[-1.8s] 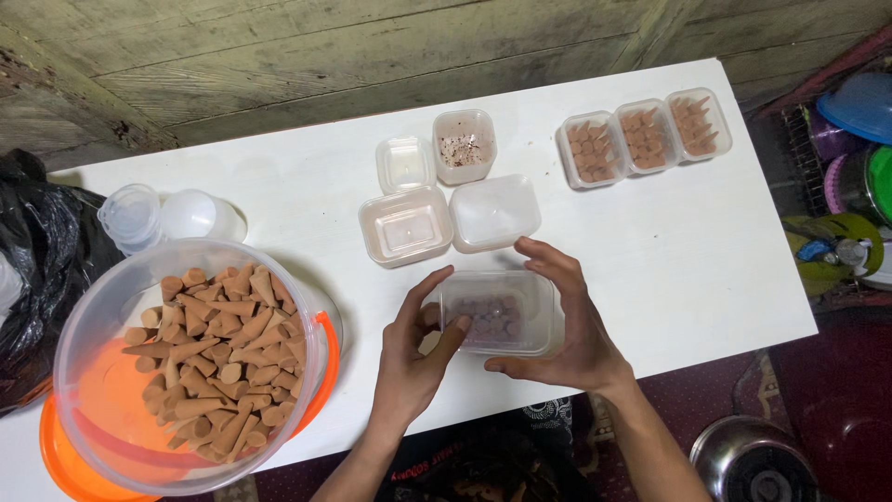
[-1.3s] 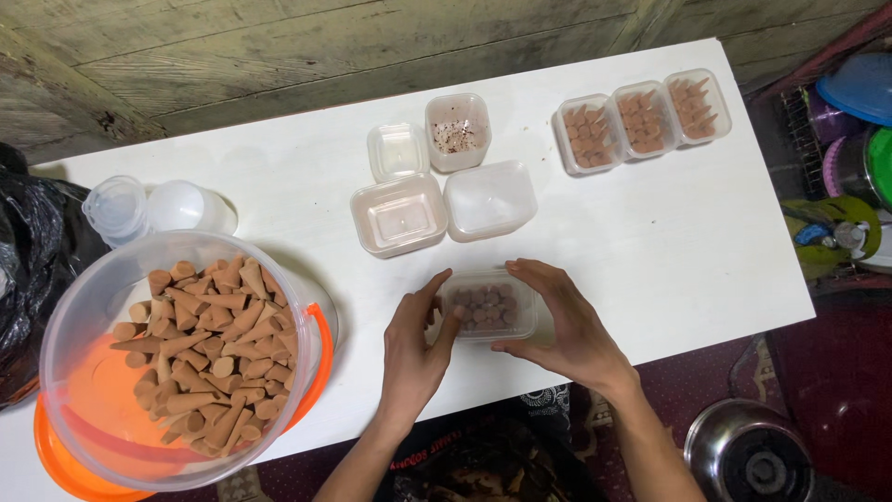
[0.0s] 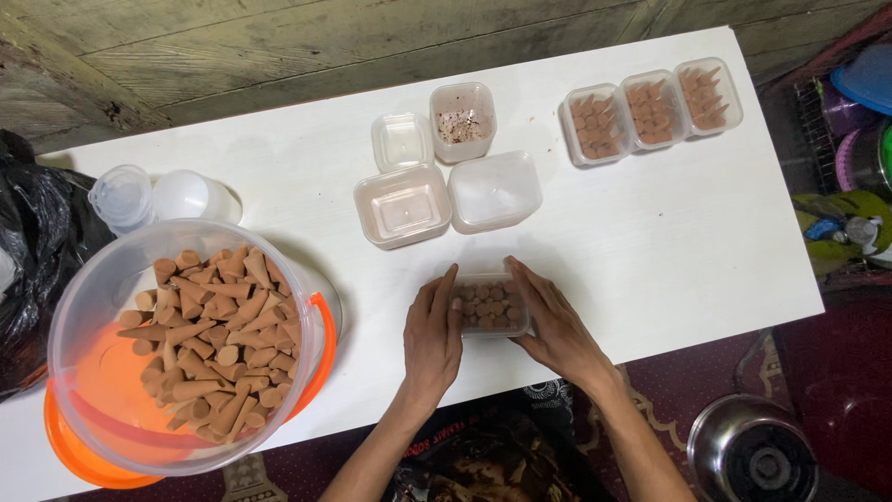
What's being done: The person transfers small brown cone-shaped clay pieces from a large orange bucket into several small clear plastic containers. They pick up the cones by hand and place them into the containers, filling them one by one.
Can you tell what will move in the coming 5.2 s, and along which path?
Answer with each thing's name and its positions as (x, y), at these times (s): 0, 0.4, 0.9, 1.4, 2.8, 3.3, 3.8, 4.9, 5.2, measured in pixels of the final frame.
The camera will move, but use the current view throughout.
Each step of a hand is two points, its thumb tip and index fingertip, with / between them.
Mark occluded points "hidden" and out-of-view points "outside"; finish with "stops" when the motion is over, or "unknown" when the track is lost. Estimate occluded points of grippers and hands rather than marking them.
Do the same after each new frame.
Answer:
clear plastic lid: (489, 303) (490, 304) (487, 305) (486, 316) (463, 332) (484, 362) (474, 344) (488, 361) (481, 352)
clear container filled with cones: (489, 305) (490, 307) (487, 307) (485, 319) (463, 335) (484, 362) (474, 346) (488, 361) (481, 353)
left hand: (452, 298)/(456, 265) (454, 302)/(453, 266) (449, 293)/(452, 261) (454, 288)/(461, 296) (427, 302)/(441, 297) (468, 336)/(476, 325) (433, 325)/(456, 320) (464, 329)/(463, 286) (452, 321)/(466, 311)
right hand: (504, 333)/(509, 264) (502, 334)/(507, 265) (504, 346)/(529, 265) (516, 311)/(507, 277) (488, 318)/(466, 294) (480, 332)/(475, 335) (508, 319)/(480, 295) (501, 317)/(477, 319) (494, 324)/(488, 307)

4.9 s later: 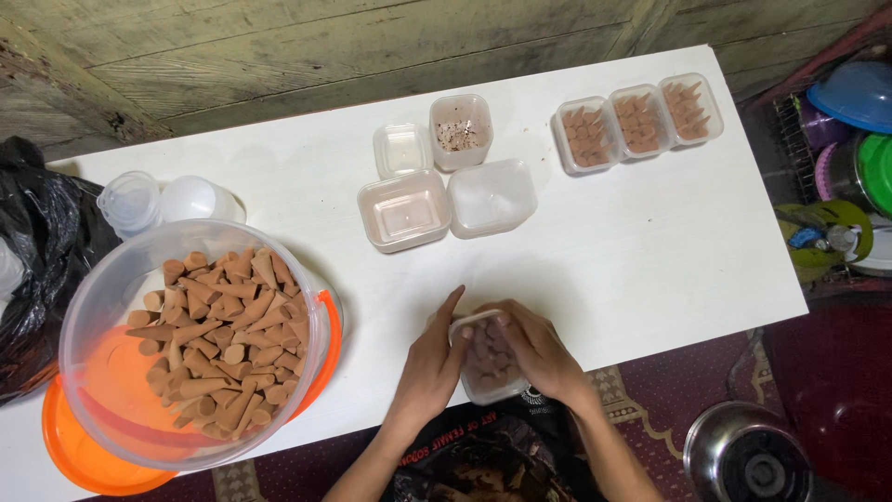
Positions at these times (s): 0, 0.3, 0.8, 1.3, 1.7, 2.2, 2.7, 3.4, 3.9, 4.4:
clear plastic lid: (489, 357) (482, 349) (482, 355) (475, 380) (475, 390) (471, 379) (474, 342) (482, 347) (471, 355) (490, 378)
clear container filled with cones: (489, 357) (482, 350) (482, 355) (475, 374) (475, 379) (469, 374) (474, 342) (482, 347) (471, 355) (490, 375)
left hand: (466, 325)/(463, 286) (454, 319)/(466, 310) (477, 373)/(473, 353) (446, 409)/(464, 396) (443, 423)/(468, 410) (444, 432)/(464, 409) (426, 368)/(463, 313) (467, 357)/(435, 284) (449, 316)/(472, 308) (467, 373)/(459, 326)
right hand: (501, 314)/(477, 318) (494, 321)/(488, 306) (504, 316)/(478, 344) (538, 333)/(507, 319) (517, 414)/(493, 403) (521, 370)/(483, 335) (503, 352)/(487, 325) (508, 346)/(506, 299) (498, 322)/(477, 303) (495, 343)/(479, 346)

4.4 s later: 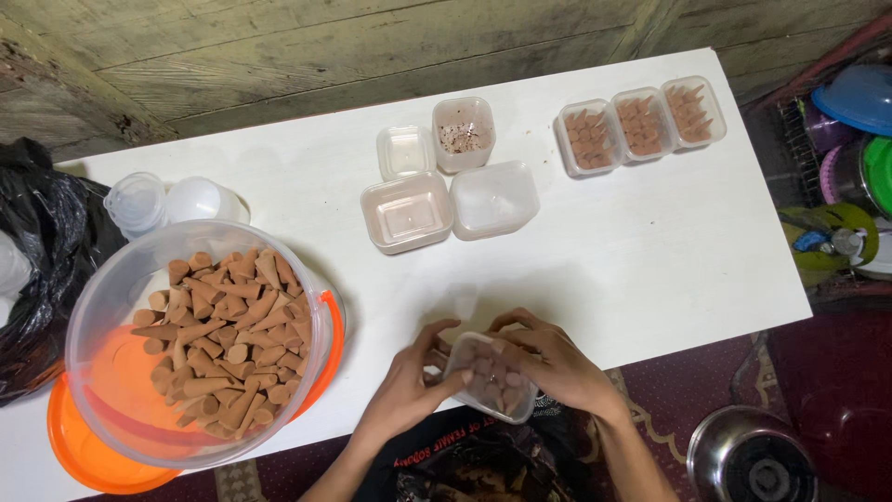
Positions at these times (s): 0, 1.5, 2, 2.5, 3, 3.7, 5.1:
clear plastic lid: (492, 378) (481, 362) (484, 408) (473, 420) (475, 413) (490, 337) (473, 358)
clear container filled with cones: (492, 375) (480, 361) (484, 404) (473, 401) (475, 397) (490, 337) (473, 358)
left hand: (469, 373)/(461, 326) (454, 347)/(441, 310) (463, 443)/(481, 429) (409, 457)/(453, 431) (412, 459)/(460, 431) (434, 342)/(457, 293) (437, 316)/(454, 306)
right hand: (497, 343)/(480, 346) (507, 333)/(478, 331) (485, 341)/(450, 349) (522, 446)/(505, 423) (530, 448)/(514, 429) (525, 354)/(521, 314) (511, 347)/(498, 331)

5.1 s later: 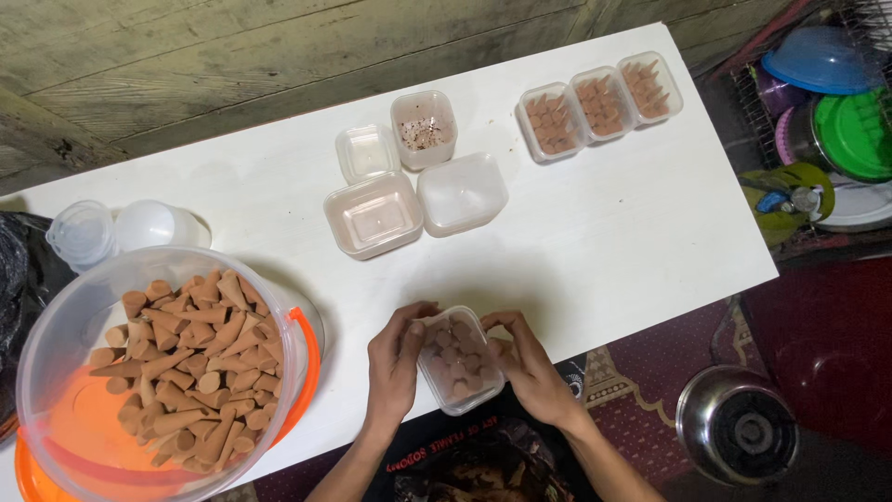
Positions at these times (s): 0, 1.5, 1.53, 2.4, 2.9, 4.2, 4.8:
clear plastic lid: (457, 360) (686, 140) (692, 130) (682, 56) (680, 54) (679, 63) (679, 63)
clear container filled with cones: (457, 360) (669, 154) (675, 144) (666, 70) (666, 69) (674, 67) (674, 67)
stack of empty clear containers: (374, 215) (374, 215) (374, 215) (374, 215) (374, 215) (388, 210) (404, 208)
left hand: (417, 321)/(434, 309) (653, 148)/(638, 107) (659, 136)/(644, 96) (652, 65)/(645, 31) (656, 62)/(646, 28) (370, 210)/(322, 178) (370, 229)/(341, 197)
right hand: (494, 345)/(480, 330) (645, 188)/(708, 156) (651, 178)/(714, 144) (651, 100)/(699, 72) (646, 104)/(696, 73) (422, 236)/(415, 149) (415, 243)/(401, 164)

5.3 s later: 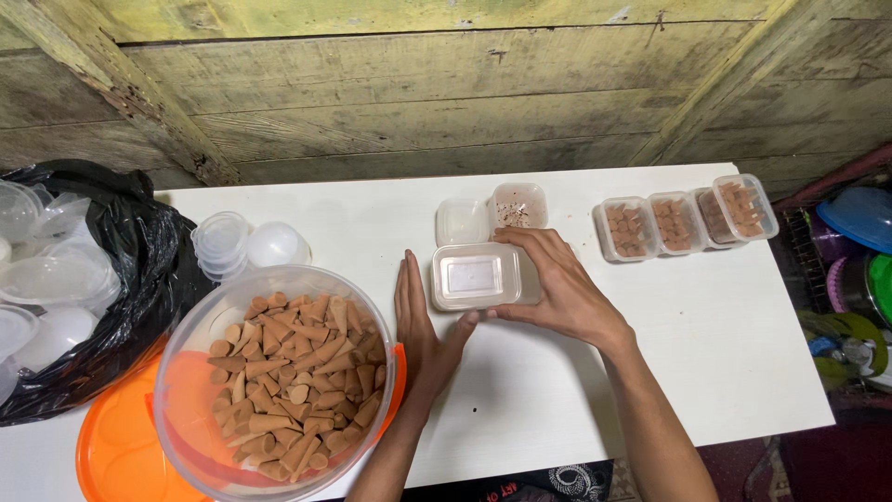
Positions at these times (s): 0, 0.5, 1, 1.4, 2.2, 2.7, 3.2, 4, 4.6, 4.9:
empty clear plastic container: hidden (498, 285) (517, 280) (565, 273) (533, 281) (524, 276) (527, 279) (550, 371) (540, 350) (525, 357)
left hand: (477, 309)/(409, 253) (501, 331)/(447, 261) (513, 331)/(463, 252) (465, 314)/(431, 251) (473, 306)/(434, 242) (476, 303)/(434, 238) (493, 321)/(410, 237) (542, 433)/(504, 325) (493, 340)/(513, 281) (470, 324)/(542, 292)
right hand: (493, 318)/(493, 239) (508, 334)/(526, 246) (559, 296)/(538, 248) (616, 271)/(561, 251) (555, 317)/(554, 263) (542, 301)/(544, 262) (540, 304)/(547, 260) (553, 433)/(586, 334) (546, 407)/(578, 368) (498, 424)/(541, 383)

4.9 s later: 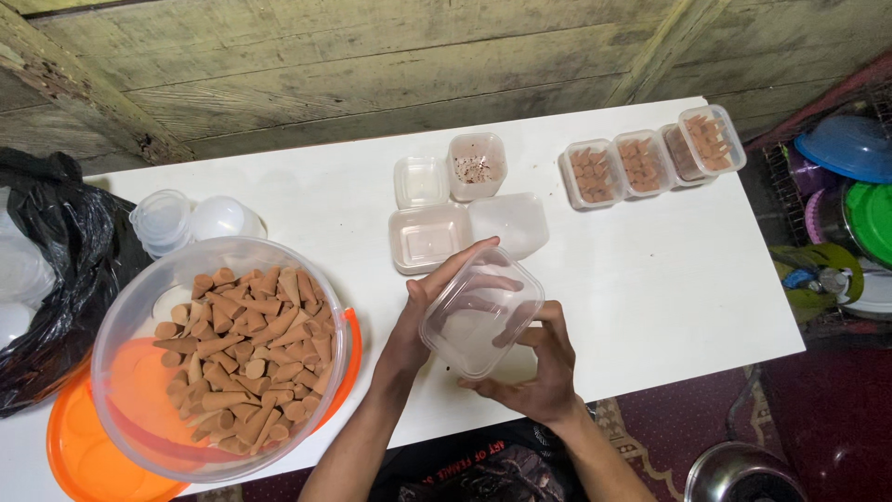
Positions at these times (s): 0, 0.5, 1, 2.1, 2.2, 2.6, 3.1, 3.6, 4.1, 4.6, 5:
empty clear plastic container: (481, 312) (487, 316) (511, 362) (479, 330) stops
left hand: (411, 282)/(496, 244) (427, 302)/(490, 242) (500, 401)/(462, 312) (458, 361)/(445, 310) (460, 359)/(446, 309) (459, 359)/(448, 314) (459, 357)/(448, 303) (397, 466)/(447, 401) (231, 430)/(234, 379) (202, 311)/(218, 309) (228, 307)/(237, 317)
right hand: (463, 383)/(503, 337) (460, 392)/(509, 337) (495, 405)/(512, 317) (490, 363)/(494, 296) (490, 362)/(494, 294) (493, 370)/(500, 304) (490, 369)/(505, 305) (510, 361)/(517, 289) (368, 283)/(363, 252) (295, 295)/(297, 293) (290, 287)/(308, 297)

